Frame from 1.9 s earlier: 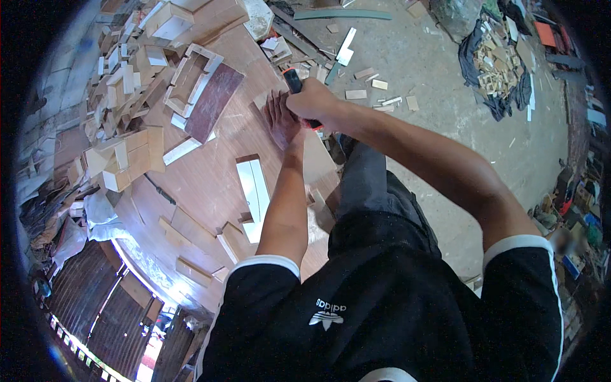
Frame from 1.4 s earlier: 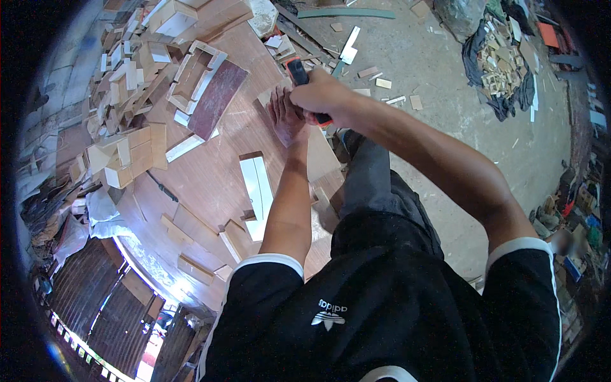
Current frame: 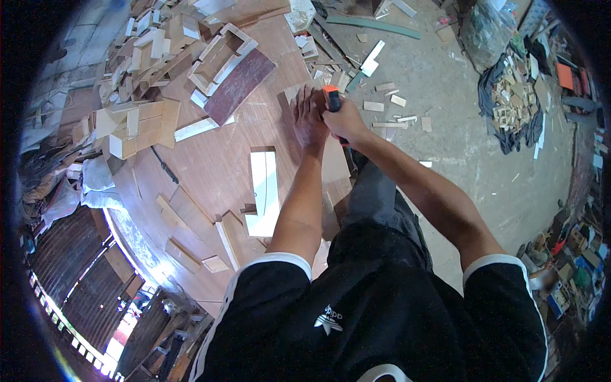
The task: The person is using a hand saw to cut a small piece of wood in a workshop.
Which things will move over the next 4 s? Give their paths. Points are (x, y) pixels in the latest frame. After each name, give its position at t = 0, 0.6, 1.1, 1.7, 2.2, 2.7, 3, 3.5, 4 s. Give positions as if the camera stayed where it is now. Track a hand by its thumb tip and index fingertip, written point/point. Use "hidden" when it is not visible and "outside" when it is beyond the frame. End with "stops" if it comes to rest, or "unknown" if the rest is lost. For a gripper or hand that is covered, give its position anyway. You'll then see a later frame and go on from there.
hand saw with orange and black handle: (332, 100) (335, 107) (335, 116) (343, 110) (324, 94) (410, 100) (354, 141) (344, 131) (336, 115)
light tan plywood board: (330, 155) (325, 151) (320, 146) (320, 146) (327, 151) (323, 137) (317, 129) (312, 127) (309, 127)
left hand: (325, 106)/(315, 89) (324, 106)/(313, 89) (319, 109)/(313, 91) (320, 109)/(312, 93) (316, 106)/(309, 89) (309, 105)/(305, 90) (294, 106)/(279, 104) (294, 102)/(283, 104) (293, 91)/(281, 90)
right hand: (320, 112)/(321, 108) (332, 135)/(335, 132) (333, 146)/(337, 142) (330, 140)/(331, 130) (299, 42)/(321, 42) (394, 130)/(399, 125) (346, 158)/(352, 155) (334, 147)/(339, 145) (326, 129)/(330, 128)

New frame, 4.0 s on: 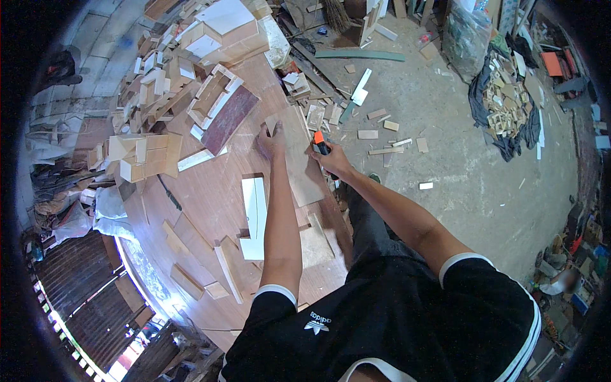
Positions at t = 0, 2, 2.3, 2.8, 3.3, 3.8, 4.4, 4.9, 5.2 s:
hand saw with orange and black handle: (318, 140) (336, 142) (378, 171) (388, 165) (369, 151) (353, 152) (331, 139) (322, 150) (323, 152)
light tan plywood board: (298, 156) (289, 160) (274, 171) (258, 151) stops
greyish plywood board: hidden (301, 153) (301, 153) (295, 155) (287, 143) (290, 134) (298, 139) (300, 142) (301, 144)
left hand: (280, 123)/(270, 123) (294, 129)/(251, 128) (269, 139)/(232, 141) (310, 150)/(273, 133) (317, 141)/(277, 121) (302, 122)/(279, 117) (294, 111)/(285, 95) stops
right hand: (310, 154)/(314, 153) (328, 160)/(330, 155) (374, 187)/(372, 181) (384, 185)/(384, 180) (368, 175)/(367, 168) (352, 175)/(356, 160) (330, 178)/(334, 162) (327, 196)/(327, 180) (325, 202)/(323, 182)

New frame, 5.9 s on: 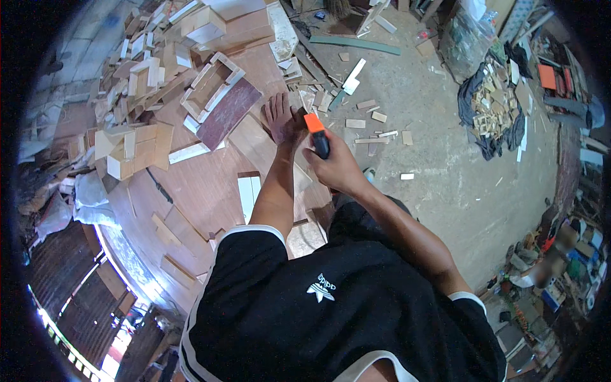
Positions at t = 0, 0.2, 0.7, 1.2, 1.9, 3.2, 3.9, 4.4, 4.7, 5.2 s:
hand saw with orange and black handle: (314, 125) (322, 152) (309, 165) (318, 134) (308, 95) (307, 95) (296, 107) (301, 104) (298, 103) (304, 109)
right hand: (310, 155)/(313, 147) (321, 188)/(322, 175) (304, 209)/(301, 179) (317, 172)/(318, 165) (289, 108)/(298, 109) (301, 113)/(302, 115) (291, 113)/(294, 117) (293, 114)/(296, 122) (291, 114)/(294, 117) (298, 119)/(299, 121)

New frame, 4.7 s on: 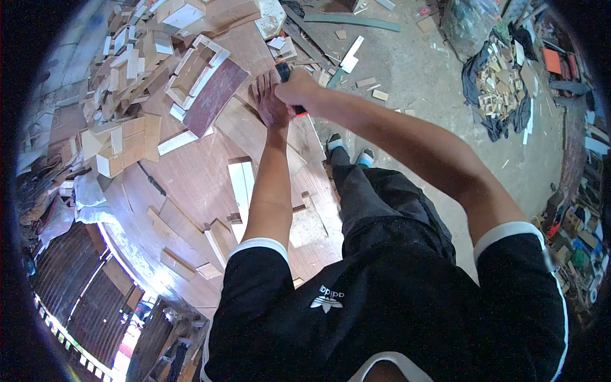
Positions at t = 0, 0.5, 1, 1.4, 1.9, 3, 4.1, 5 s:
hand saw with orange and black handle: (286, 79) (293, 86) (295, 88) (303, 97) (300, 93) (293, 90) (292, 94) (309, 128)
greyish plywood board: (296, 129) (295, 127) (294, 126) (294, 120) (296, 122) (301, 135) (299, 142) (294, 127)
left hand: (288, 90)/(274, 73) (289, 88)/(273, 71) (284, 86)/(271, 69) (283, 85)/(273, 70) (282, 85)/(272, 68) (294, 107)/(280, 90) (284, 123)/(274, 107) (292, 122)/(278, 110)
right hand: (279, 91)/(282, 95) (288, 96)/(288, 99) (287, 101)/(288, 99) (302, 108)/(302, 105) (301, 106)/(304, 105) (275, 91)/(281, 89) (281, 96)/(283, 96) (311, 160)/(309, 148)

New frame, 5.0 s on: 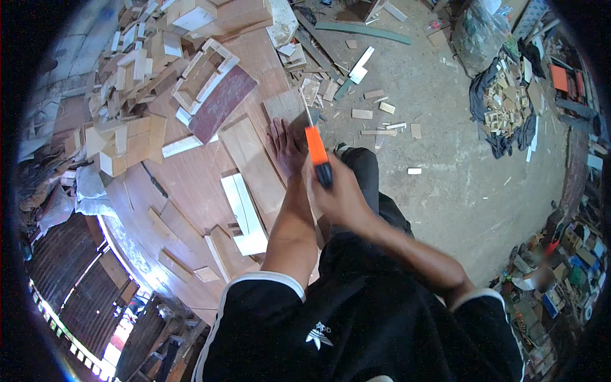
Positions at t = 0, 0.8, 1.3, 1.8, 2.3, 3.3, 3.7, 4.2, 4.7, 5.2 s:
hand saw with orange and black handle: (316, 145) (324, 183) (322, 168) (316, 116) (310, 111) (307, 111) (318, 105) (310, 113) (309, 115) (313, 119)
greyish plywood board: (300, 138) (304, 144) (304, 143) (310, 156) stops
right hand: (316, 178)/(315, 166) (323, 222)/(320, 199) (316, 195)/(316, 174) (300, 128)/(300, 132) (298, 127)/(302, 126) (298, 122)/(303, 122) (305, 118)/(307, 119) (305, 125)/(307, 128) (303, 126)/(306, 130) (304, 133)/(308, 137)

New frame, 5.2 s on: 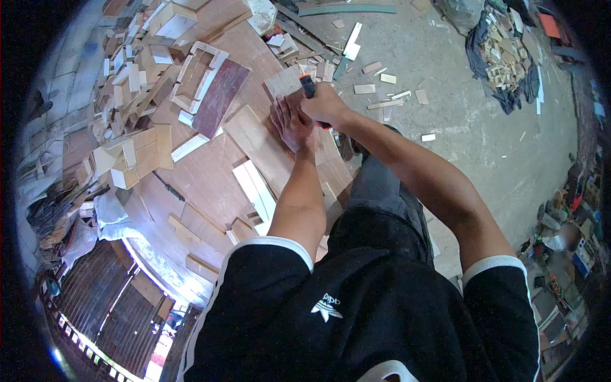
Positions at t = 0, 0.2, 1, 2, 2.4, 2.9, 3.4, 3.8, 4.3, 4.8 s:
hand saw with orange and black handle: (308, 89) (309, 92) (325, 110) (329, 156) (330, 159) (325, 170) (327, 167) (322, 152) (315, 128) (317, 88)
greyish plywood board: (313, 131) (314, 133) (307, 123) (303, 124) (303, 126) (300, 125) (296, 123) (297, 121) (297, 120) (311, 128)
right hand: (302, 104)/(307, 108) (299, 104)/(304, 110) (324, 139)/(324, 128) (328, 191)/(332, 165) (327, 194)/(329, 172) (331, 216)/(327, 189) (332, 210)/(331, 182) (323, 190)/(323, 167) (311, 156)/(317, 139) (304, 80)/(308, 79)

